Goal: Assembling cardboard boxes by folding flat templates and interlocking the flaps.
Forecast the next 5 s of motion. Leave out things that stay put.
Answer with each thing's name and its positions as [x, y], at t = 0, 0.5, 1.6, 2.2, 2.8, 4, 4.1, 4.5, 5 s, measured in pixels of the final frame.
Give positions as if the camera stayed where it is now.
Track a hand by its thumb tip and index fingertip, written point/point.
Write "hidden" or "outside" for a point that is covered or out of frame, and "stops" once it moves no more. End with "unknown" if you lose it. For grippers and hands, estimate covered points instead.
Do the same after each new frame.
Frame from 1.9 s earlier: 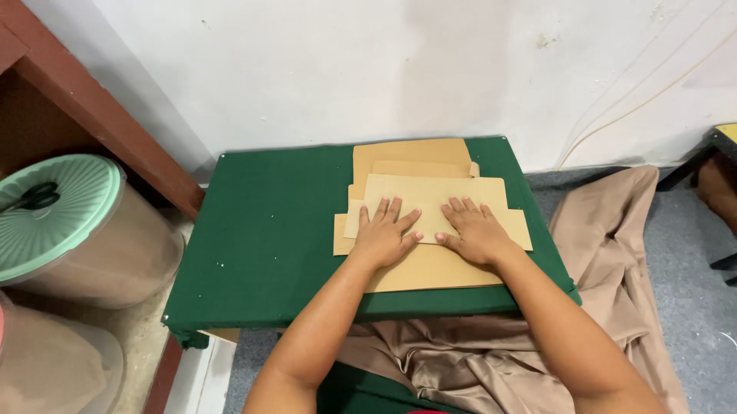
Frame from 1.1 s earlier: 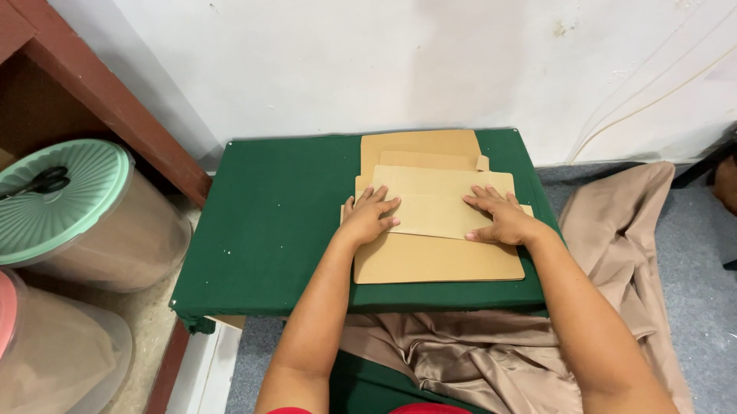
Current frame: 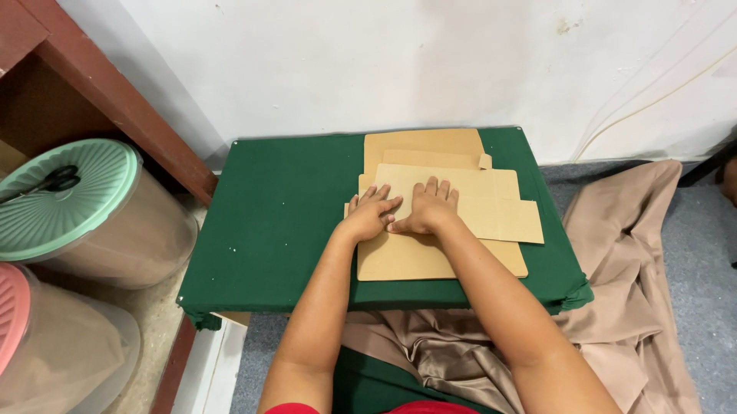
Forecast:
brown cardboard box template: [444, 197] [446, 198] [443, 195] [445, 196] [446, 197] [452, 201] [453, 199] [474, 178] [488, 170]
left hand: [392, 218]/[399, 200] [394, 218]/[400, 201] [393, 216]/[400, 198] [391, 216]/[399, 199] [391, 216]/[398, 200] [369, 194]/[354, 178] [369, 192]/[356, 179] [382, 191]/[376, 177] [399, 205]/[379, 174]
right hand: [391, 230]/[421, 190] [440, 235]/[440, 195] [422, 232]/[440, 191] [407, 230]/[420, 191] [501, 236]/[490, 212] [525, 220]/[548, 189] [528, 215]/[548, 191] [555, 206]/[572, 201] [573, 211]/[582, 206]

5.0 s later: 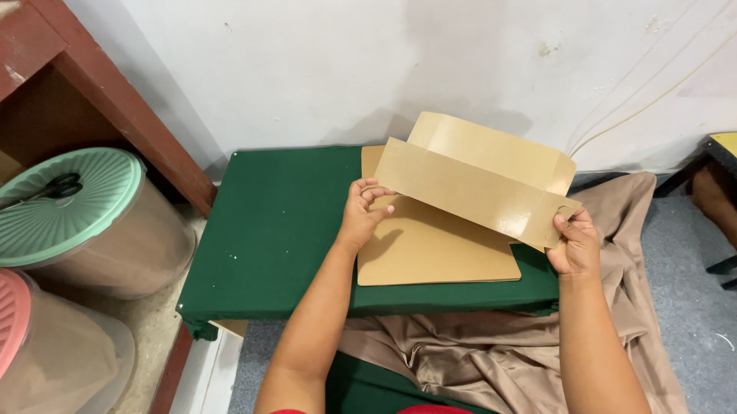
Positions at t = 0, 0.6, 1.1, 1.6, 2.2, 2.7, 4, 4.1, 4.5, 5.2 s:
brown cardboard box template: [479, 178] [476, 189] [470, 189] [456, 203] [443, 197] [443, 199] [447, 191] [447, 192] [447, 191] [438, 193]
left hand: [394, 213]/[374, 182] [398, 227]/[397, 207] [403, 212]/[401, 209] [398, 204]/[390, 204] [394, 209]/[352, 182] [397, 216]/[384, 184] [406, 230]/[413, 216] stops
right hand: [559, 218]/[567, 213] [569, 221]/[573, 210] [564, 213]/[568, 205] [516, 217]/[531, 202] [495, 202]/[528, 197] [490, 210]/[519, 184] [518, 199]/[514, 195] [507, 201]/[502, 196] [504, 198]/[507, 182] [476, 220]/[467, 215]

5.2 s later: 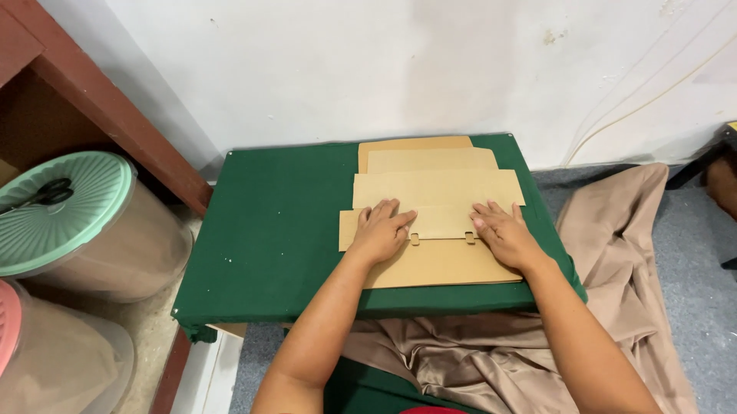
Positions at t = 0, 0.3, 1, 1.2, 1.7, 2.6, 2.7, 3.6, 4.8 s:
right hand: [476, 221]/[468, 215] [476, 229]/[467, 219] [485, 237]/[485, 223] [481, 237]/[484, 218] [471, 233]/[479, 215] [447, 238]/[465, 195] [443, 238]/[462, 195] [423, 237]/[444, 197] [484, 235]/[466, 206]

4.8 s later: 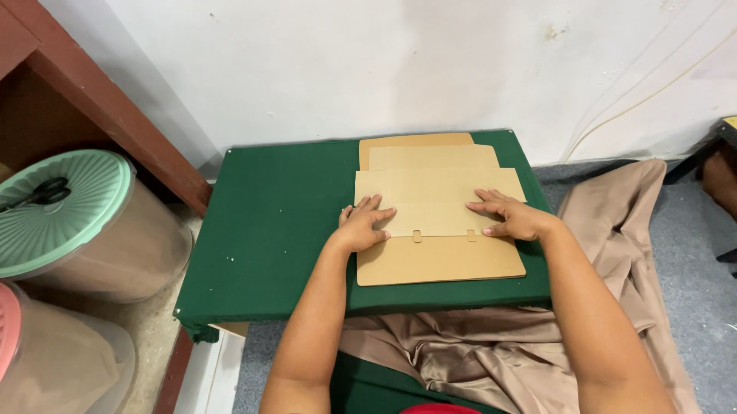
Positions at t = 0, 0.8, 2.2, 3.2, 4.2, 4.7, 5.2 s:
left hand: [388, 236]/[393, 211] [388, 235]/[395, 214] [380, 229]/[379, 209] [378, 223]/[380, 211] [399, 232]/[380, 210] stops
right hand: [486, 234]/[467, 205] [510, 234]/[489, 216] [419, 262]/[419, 238] [392, 259]/[394, 244] [409, 266]/[415, 251] [419, 261]/[430, 255] [452, 275]/[455, 253]

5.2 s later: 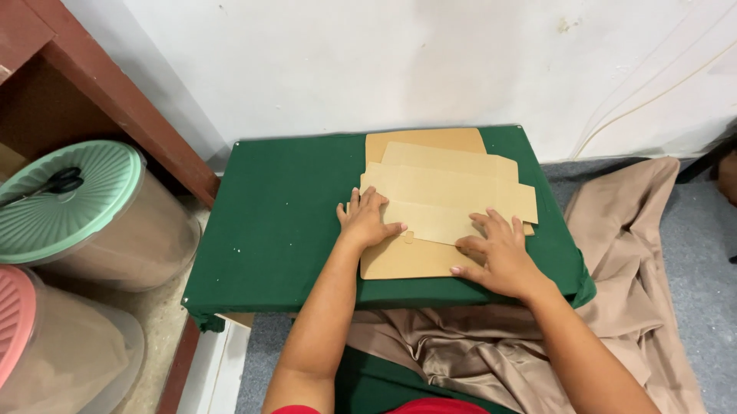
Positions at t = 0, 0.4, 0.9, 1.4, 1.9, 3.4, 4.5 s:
left hand: [402, 227]/[385, 204] [402, 227]/[384, 204] [396, 218]/[372, 191] [375, 198]/[362, 188] [376, 200]/[370, 178] [398, 197]/[385, 177] [401, 207]/[377, 163]
right hand: [455, 271]/[459, 249] [479, 278]/[483, 260] [497, 259]/[516, 231] [498, 255]/[521, 231] [503, 257]/[529, 230] [544, 212]/[559, 198] [500, 219]/[513, 197]

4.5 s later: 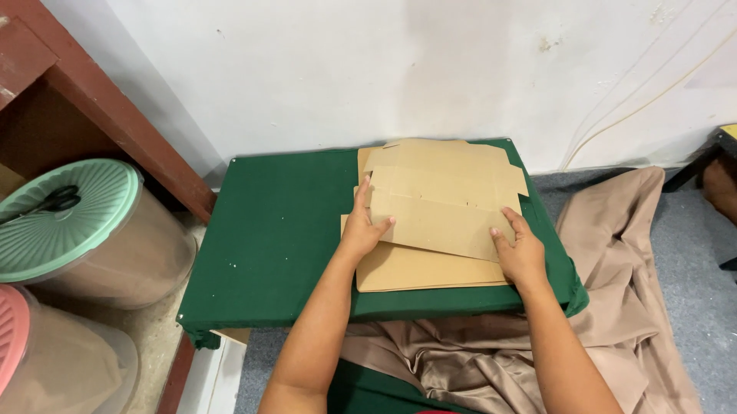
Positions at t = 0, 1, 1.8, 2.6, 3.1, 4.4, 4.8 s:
left hand: [395, 217]/[370, 175] [404, 244]/[401, 220] [405, 245]/[399, 217] [397, 245]/[399, 223] [392, 243]/[392, 226] [391, 239]/[392, 226] [399, 240]/[388, 216]
right hand: [491, 228]/[503, 207] [481, 279]/[460, 268] [437, 271]/[424, 270] [477, 283]/[469, 273] [429, 300]/[423, 272] [484, 263]/[490, 263] [497, 251]/[515, 236]

